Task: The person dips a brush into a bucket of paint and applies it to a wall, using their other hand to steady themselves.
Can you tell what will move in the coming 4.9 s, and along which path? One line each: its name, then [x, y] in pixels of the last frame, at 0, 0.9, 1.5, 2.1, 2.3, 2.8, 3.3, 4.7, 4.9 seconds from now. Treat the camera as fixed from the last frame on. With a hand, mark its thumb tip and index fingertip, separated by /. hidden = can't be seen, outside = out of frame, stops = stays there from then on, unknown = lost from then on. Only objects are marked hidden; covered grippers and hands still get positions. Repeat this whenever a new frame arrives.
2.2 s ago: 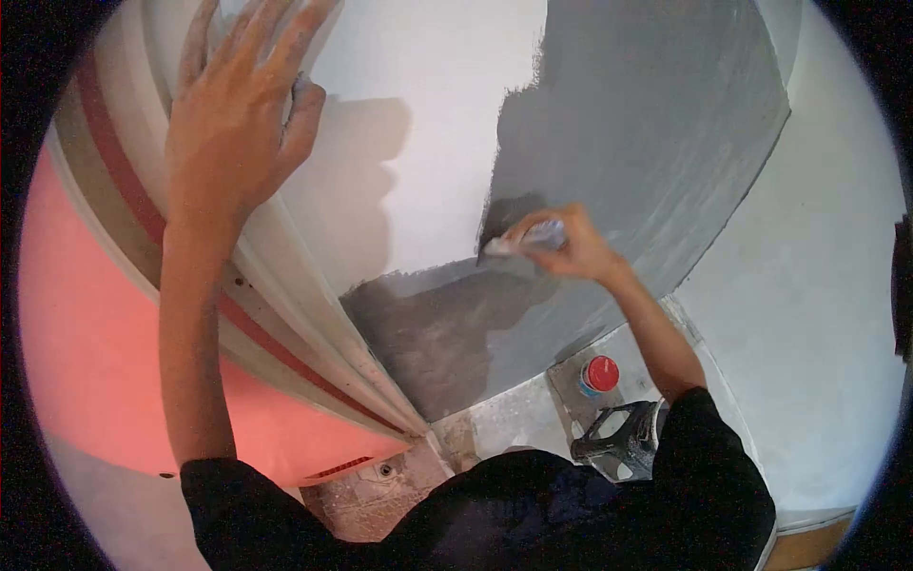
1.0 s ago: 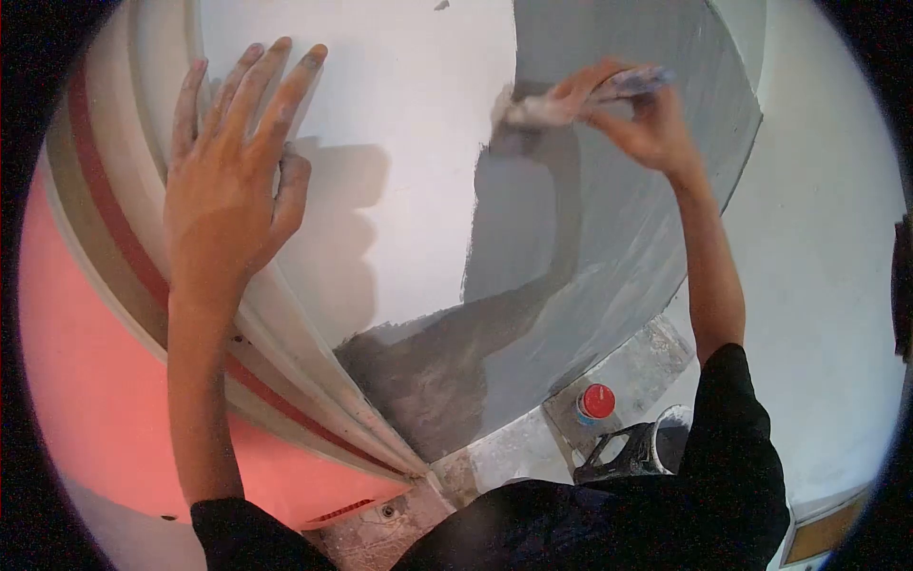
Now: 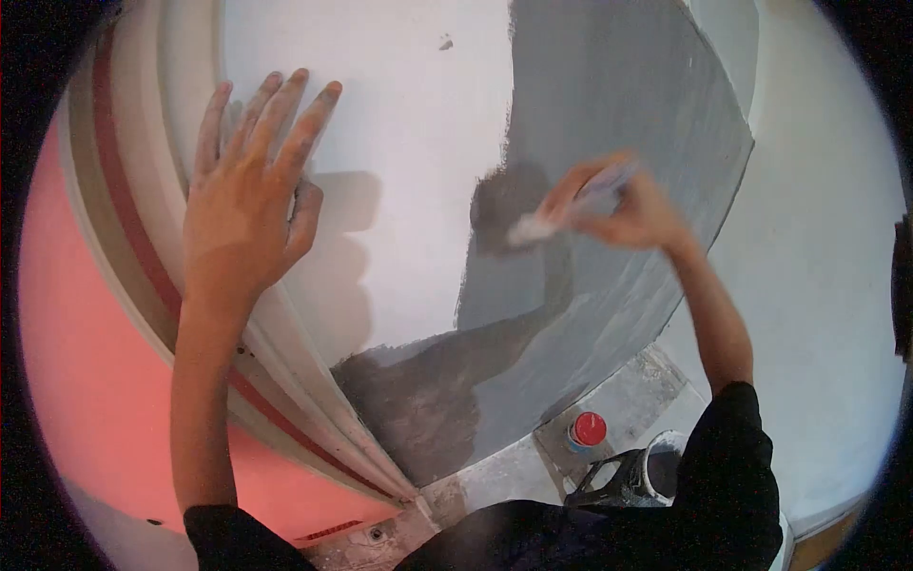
paintbrush with blue and white handle: [559, 214] [561, 134] hidden [654, 333] [637, 473] [688, 467] [669, 469] [696, 465] [687, 465]
left hand: [279, 180]/[333, 83] [290, 182]/[325, 81] [285, 180]/[327, 83] [533, 407]/[532, 385] [572, 499]/[566, 481] [641, 494]/[638, 474] [655, 501]/[650, 470] [616, 501]/[610, 482] [591, 516]/[576, 502]
right hand: [568, 226]/[561, 205] [576, 130]/[564, 105] unknown

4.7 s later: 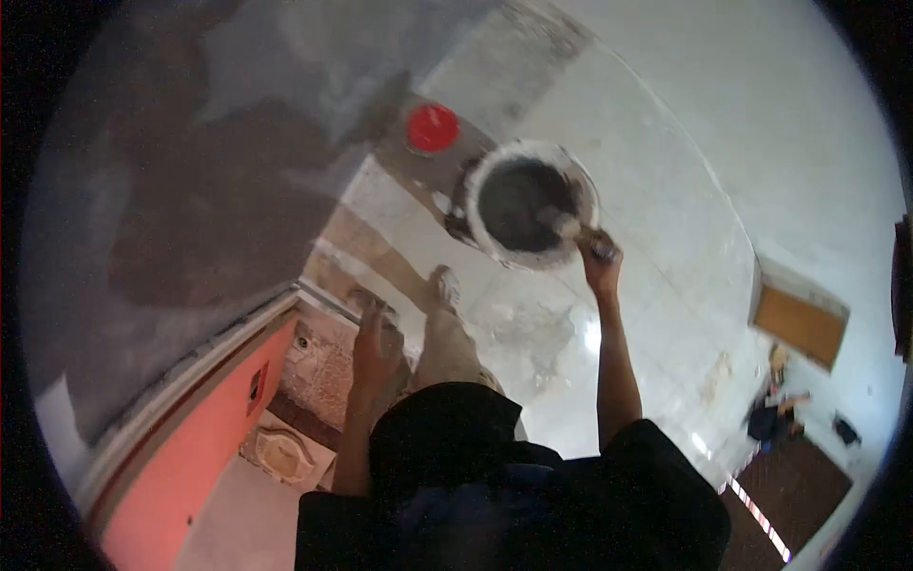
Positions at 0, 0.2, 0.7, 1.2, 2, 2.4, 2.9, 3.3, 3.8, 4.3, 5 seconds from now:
paintbrush with blue and white handle: [573, 231] [555, 230] [221, 219] hidden hidden hidden hidden hidden hidden hidden hidden
left hand: [401, 337]/[384, 304] [361, 375]/[340, 352] [202, 425]/[177, 420] unknown
right hand: [579, 239]/[583, 234] [551, 233]/[554, 223] [257, 234]/[238, 231] unknown

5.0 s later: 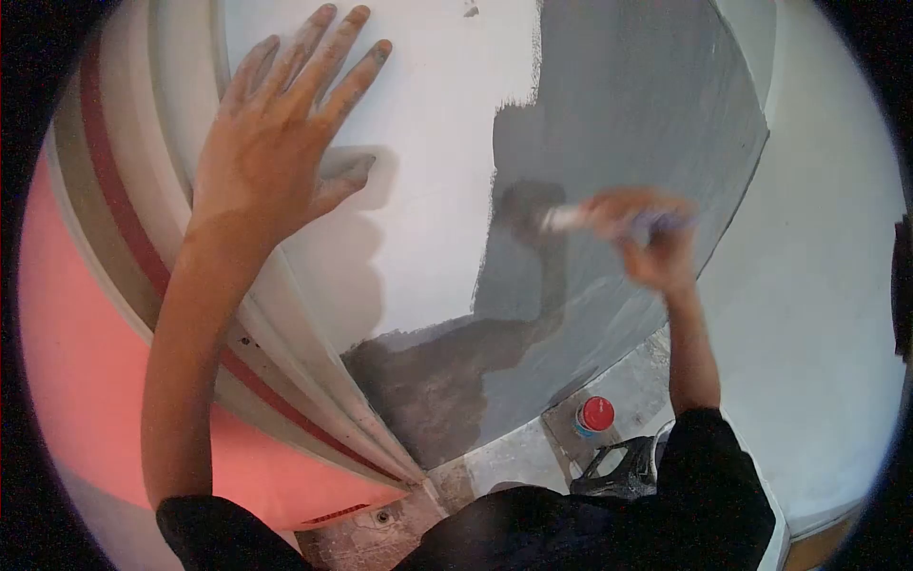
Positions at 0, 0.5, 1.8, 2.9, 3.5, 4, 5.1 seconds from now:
paintbrush with blue and white handle: [599, 218] [598, 101] [567, 215] [547, 220] [625, 97] outside outside
right hand: [609, 223]/[601, 209] [607, 111]/[609, 90] [572, 229]/[568, 210] [555, 223]/[546, 208] [630, 110]/[627, 85] outside unknown

